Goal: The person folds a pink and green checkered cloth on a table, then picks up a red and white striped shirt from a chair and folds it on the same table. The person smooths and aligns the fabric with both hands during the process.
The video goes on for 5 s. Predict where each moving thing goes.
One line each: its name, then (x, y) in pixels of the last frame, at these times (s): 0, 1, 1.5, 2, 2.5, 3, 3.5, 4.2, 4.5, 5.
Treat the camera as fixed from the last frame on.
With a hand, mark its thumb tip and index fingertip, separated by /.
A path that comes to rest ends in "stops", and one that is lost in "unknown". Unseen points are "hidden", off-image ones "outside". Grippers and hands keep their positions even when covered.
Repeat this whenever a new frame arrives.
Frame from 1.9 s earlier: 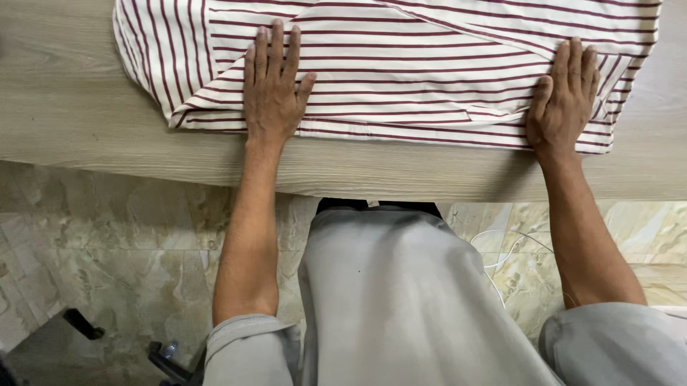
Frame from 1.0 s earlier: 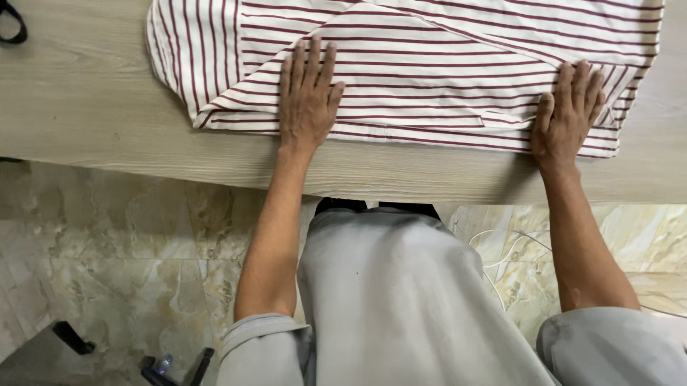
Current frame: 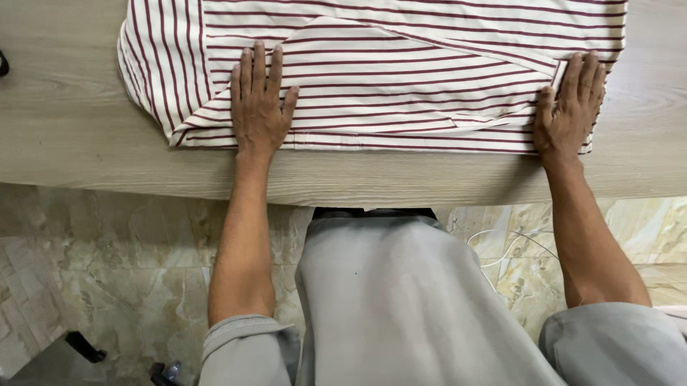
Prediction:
red and white striped shirt: (376, 51) (376, 51) (376, 51) (376, 51) (376, 51) (376, 51) (376, 51) (392, 36) (386, 62) (383, 66)
left hand: (297, 87)/(276, 48) (313, 94)/(299, 56) (362, 104)/(357, 68) (347, 106)/(336, 65) (263, 80)/(249, 49) outside outside outside (177, 4)/(174, 11) (183, 27)/(173, 26)
right hand: (547, 85)/(579, 53) (539, 87)/(563, 56) (522, 98)/(548, 64) (514, 101)/(528, 68) (542, 96)/(559, 67) (588, 13)/(590, 1) outside outside (608, 33)/(616, 22) (590, 68)/(596, 60)

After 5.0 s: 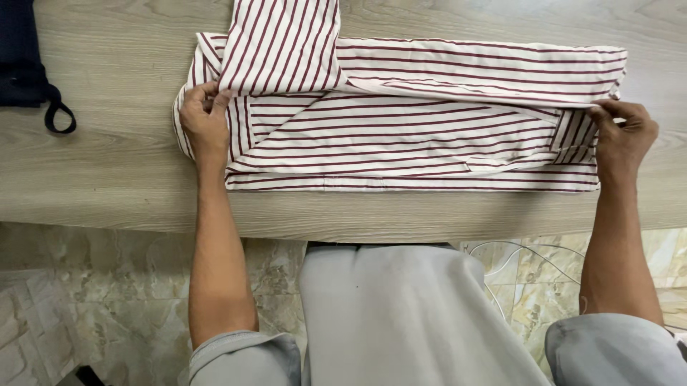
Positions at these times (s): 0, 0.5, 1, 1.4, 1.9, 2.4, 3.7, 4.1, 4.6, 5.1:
red and white striped shirt: (403, 114) (401, 114) (401, 114) (401, 114) (401, 114) (401, 114) (375, 121) (382, 122) (374, 136) (356, 173)
left hand: (230, 88)/(221, 87) (331, 68)/(344, 46) (412, 96)/(406, 51) (404, 114)/(392, 72) (387, 124)/(367, 82) (275, 55)/(276, 42) (240, 92)/(270, 81) (257, 165)/(255, 116) (291, 265)/(310, 242) (300, 307)/(306, 281)
right hand: (593, 112)/(598, 105) (533, 81)/(536, 63) (546, 67)/(578, 34) (484, 60)/(508, 22) (506, 70)/(530, 36) (514, 41)/(536, 24) (309, 73)/(309, 53) (294, 203)/(308, 182) (317, 207)/(314, 184) (318, 295)/(317, 278)

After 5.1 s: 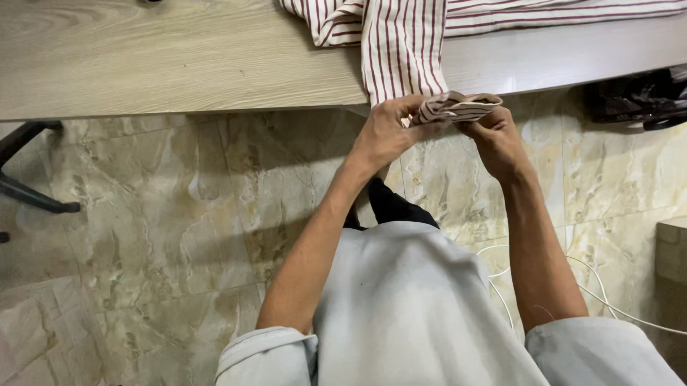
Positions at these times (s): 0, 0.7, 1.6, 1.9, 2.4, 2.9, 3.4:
red and white striped shirt: (462, 13) (458, 22) outside outside outside stops
left hand: (443, 131)/(442, 107) (465, 212)/(476, 198) (362, 41)/(358, 31) outside outside outside outside
right hand: (458, 118)/(450, 107) (472, 145)/(464, 139) (491, 63)/(478, 61) outside outside outside outside

